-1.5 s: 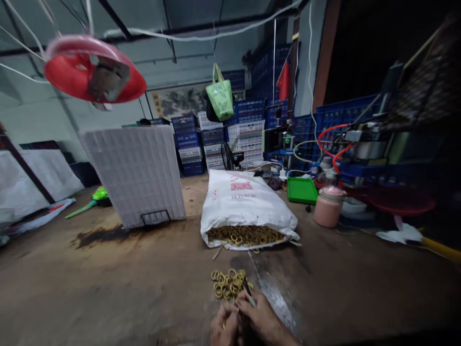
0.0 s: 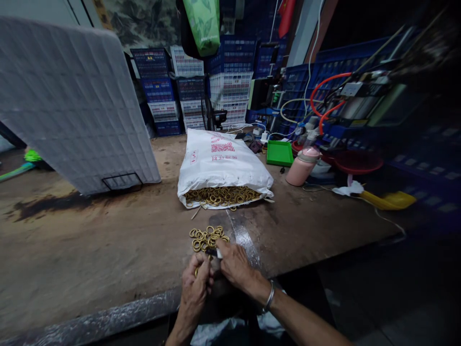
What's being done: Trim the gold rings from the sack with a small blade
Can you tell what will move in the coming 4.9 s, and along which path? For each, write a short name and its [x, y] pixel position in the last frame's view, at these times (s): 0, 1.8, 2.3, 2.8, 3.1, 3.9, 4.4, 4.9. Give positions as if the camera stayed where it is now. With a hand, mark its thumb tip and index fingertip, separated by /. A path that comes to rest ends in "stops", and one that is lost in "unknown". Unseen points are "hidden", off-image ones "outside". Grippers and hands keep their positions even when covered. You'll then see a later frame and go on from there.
small blade with white-wrapped handle: [215, 253] hidden hidden hidden [221, 271] [226, 287] [226, 284] [221, 293]
gold ring: [210, 258] hidden hidden hidden [209, 285] [221, 292] [231, 305] [213, 298]

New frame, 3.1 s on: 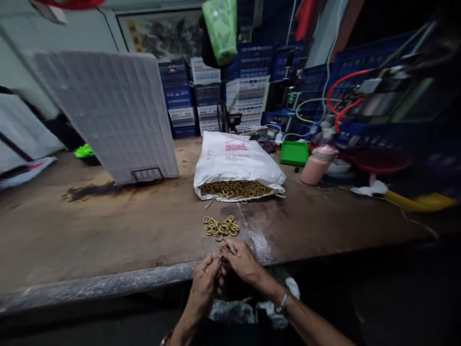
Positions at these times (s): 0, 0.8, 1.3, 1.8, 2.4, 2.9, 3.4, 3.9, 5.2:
small blade with white-wrapped handle: [230, 247] [234, 263] [235, 261] [230, 266] [231, 255] [219, 240] [218, 241] [215, 235] [231, 242]
gold ring: [220, 257] [229, 264] [237, 270] [222, 267] [232, 278] hidden hidden hidden hidden
left hand: [221, 255]/[221, 266] [231, 262]/[232, 272] [237, 277]/[239, 288] [226, 267]/[228, 278] [233, 281]/[233, 294] [241, 279]/[242, 286] [240, 276]/[240, 277] unknown
right hand: [221, 246]/[224, 255] [237, 269]/[231, 267] [242, 266]/[237, 266] [234, 271]/[225, 267] [242, 259]/[234, 255] [225, 245]/[221, 234] [224, 244]/[221, 232] [220, 238]/[217, 230] [222, 244]/[223, 252]

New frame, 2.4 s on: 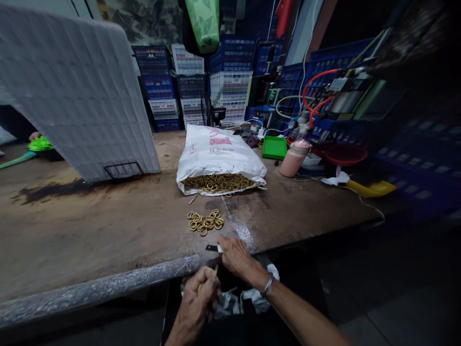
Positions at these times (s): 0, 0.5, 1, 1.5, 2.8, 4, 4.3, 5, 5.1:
small blade with white-wrapped handle: [215, 249] [203, 235] [203, 235] [199, 230] [216, 236] [220, 235] [221, 226] [223, 226] [219, 229]
gold ring: hidden hidden hidden hidden [205, 247] [205, 253] [204, 254] [200, 263] hidden
left hand: [216, 274]/[217, 287] [225, 271]/[226, 277] [224, 268]/[224, 269] unknown
right hand: [226, 251]/[219, 248] [210, 239]/[206, 229] [208, 238]/[205, 227] [204, 233]/[201, 225] [206, 239]/[207, 247] [228, 240]/[221, 235] [224, 228]/[221, 222] [210, 229]/[213, 236] [206, 233]/[209, 241]

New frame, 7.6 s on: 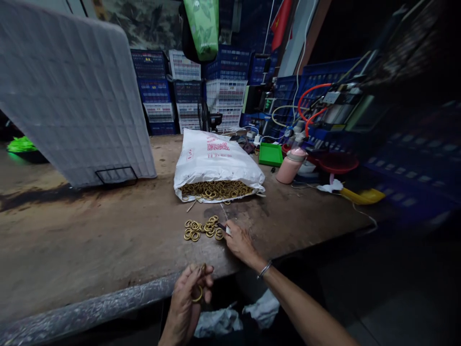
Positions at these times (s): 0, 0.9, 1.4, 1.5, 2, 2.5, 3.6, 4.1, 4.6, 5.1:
small blade with white-wrapped handle: [225, 229] [219, 240] [214, 243] [216, 242] [208, 256] [220, 230] [209, 254] [205, 264] [216, 231] [211, 226]
gold ring: [202, 269] hidden hidden hidden hidden [200, 282] hidden hidden hidden [190, 286]
gold ring: hidden [208, 259] [205, 255] [204, 255] [203, 259] [203, 266] hidden hidden hidden [192, 280]
gold ring: hidden hidden [218, 233] [218, 233] [218, 233] hidden [199, 264] [198, 266] [199, 269] [193, 275]
left hand: [201, 267]/[203, 270] [209, 262]/[209, 259] [203, 256]/[206, 263] [203, 256]/[205, 263] [202, 259]/[203, 268] [203, 262]/[206, 264] [198, 263]/[199, 274] [197, 264]/[198, 274] [197, 267]/[203, 278] [193, 263]/[195, 265]
right hand: [225, 232]/[224, 230] [209, 252]/[208, 252] [205, 247]/[206, 257] [207, 246]/[206, 256] [219, 261]/[210, 255] [223, 232]/[222, 229] [202, 254]/[204, 262] [213, 271]/[203, 269] [221, 238]/[214, 231] [214, 230]/[209, 228]

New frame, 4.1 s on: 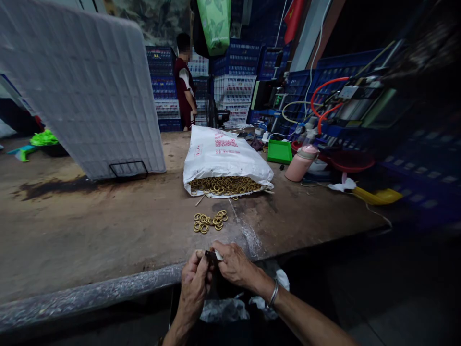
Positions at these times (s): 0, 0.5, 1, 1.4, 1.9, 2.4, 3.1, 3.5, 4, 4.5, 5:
small blade with white-wrapped handle: [215, 255] [224, 225] [219, 220] [230, 219] [224, 232] [225, 229] [217, 239] [231, 218] [222, 214] [227, 224] [223, 230]
gold ring: hidden hidden [217, 226] [216, 227] [218, 236] [216, 235] [213, 240] [217, 241] [207, 249] hidden hidden
left hand: [208, 253]/[208, 263] [208, 256]/[214, 267] [204, 252]/[205, 255] [213, 238]/[211, 234] [221, 239]/[220, 244] [218, 236]/[215, 243] [215, 235]/[212, 243] [215, 242]/[216, 250] [209, 239]/[211, 241] [214, 233]/[213, 235] [215, 236]/[215, 243]
right hand: [223, 262]/[213, 259] [230, 231]/[222, 225] [222, 224]/[218, 222] [218, 224]/[220, 229] [217, 232]/[218, 234] [215, 231]/[218, 238] [225, 245]/[217, 244] [237, 224]/[231, 221] [227, 218]/[222, 214] [218, 227]/[219, 230] [215, 230]/[217, 237]

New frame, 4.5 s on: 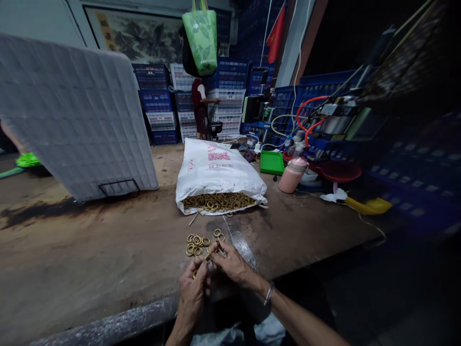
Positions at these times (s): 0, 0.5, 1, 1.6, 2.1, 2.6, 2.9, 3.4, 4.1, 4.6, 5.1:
small blade with white-wrapped handle: [220, 249] [217, 255] [212, 264] [227, 234] [219, 225] [216, 248] [217, 252] [217, 260] [220, 266] [214, 279] [212, 281]
gold ring: [208, 256] [207, 264] [206, 263] [208, 266] [204, 278] hidden hidden hidden hidden hidden hidden
gold ring: [218, 233] [218, 233] [218, 233] [218, 233] [217, 234] [204, 258] [208, 266] [207, 273] [211, 278] [210, 276] [209, 281]
left hand: [206, 260]/[207, 261] [208, 264]/[208, 272] [205, 261]/[204, 267] [204, 264]/[207, 274] [202, 265]/[205, 268] [209, 266]/[205, 260] [208, 268]/[208, 272] [207, 275]/[206, 278] [210, 279]/[208, 287] [207, 280]/[207, 284] [207, 282]/[207, 290]
right hand: [211, 253]/[212, 256] [208, 257]/[210, 264] [220, 271]/[210, 267] [233, 240]/[228, 236] [221, 230]/[221, 230] [210, 253]/[205, 254] [208, 258]/[207, 263] [207, 265]/[209, 271] [211, 266]/[213, 276] [220, 286]/[210, 281] [221, 288]/[211, 281]

